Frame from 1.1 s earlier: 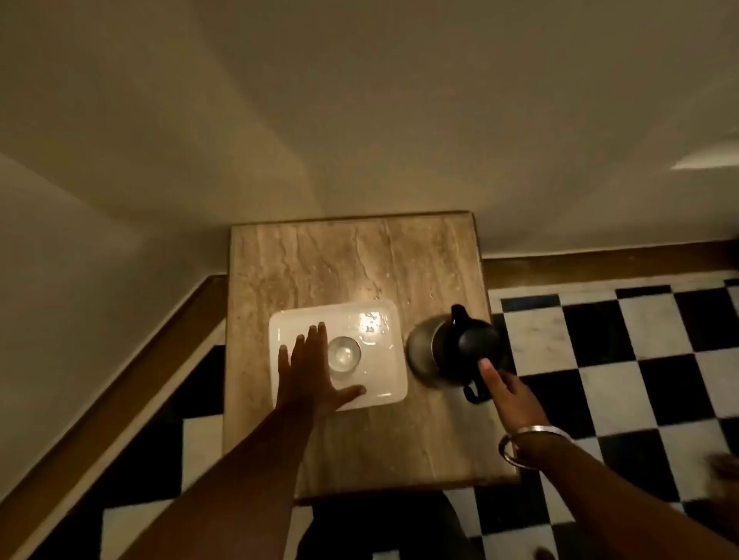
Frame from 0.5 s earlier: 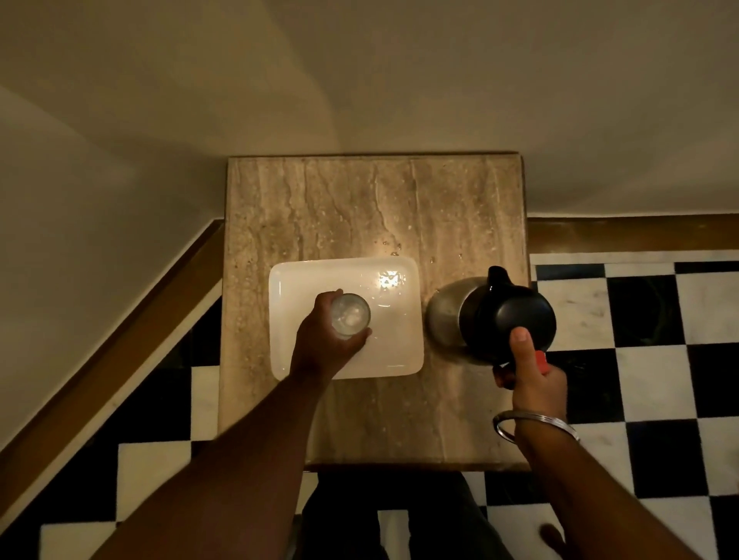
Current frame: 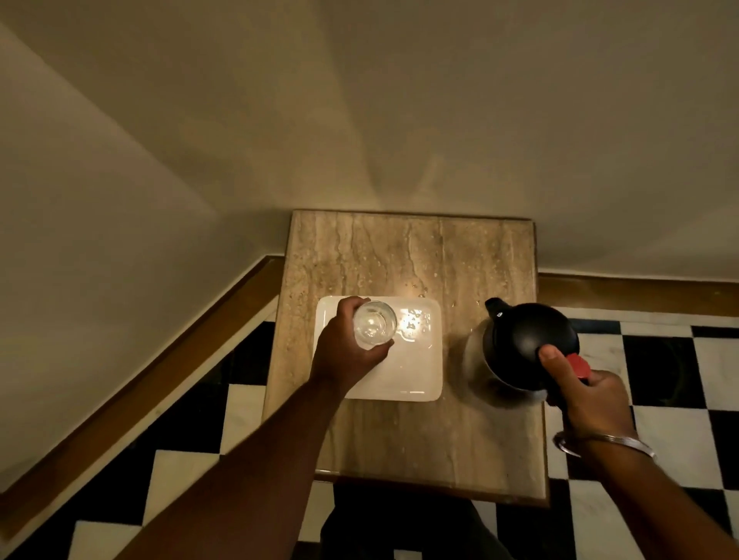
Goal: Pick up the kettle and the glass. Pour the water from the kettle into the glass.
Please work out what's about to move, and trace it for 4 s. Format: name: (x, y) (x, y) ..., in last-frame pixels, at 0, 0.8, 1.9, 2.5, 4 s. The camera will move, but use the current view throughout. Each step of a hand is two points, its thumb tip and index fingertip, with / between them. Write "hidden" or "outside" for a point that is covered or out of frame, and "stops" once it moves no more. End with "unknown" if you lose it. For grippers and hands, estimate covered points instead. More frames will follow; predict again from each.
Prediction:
small clear drinking glass: (374, 324) (382, 298) (448, 313) (457, 327) (448, 349)
left hand: (396, 347)/(368, 303) (429, 358)/(373, 227) (544, 400)/(439, 210) (536, 410)/(443, 234) (532, 434)/(427, 260)

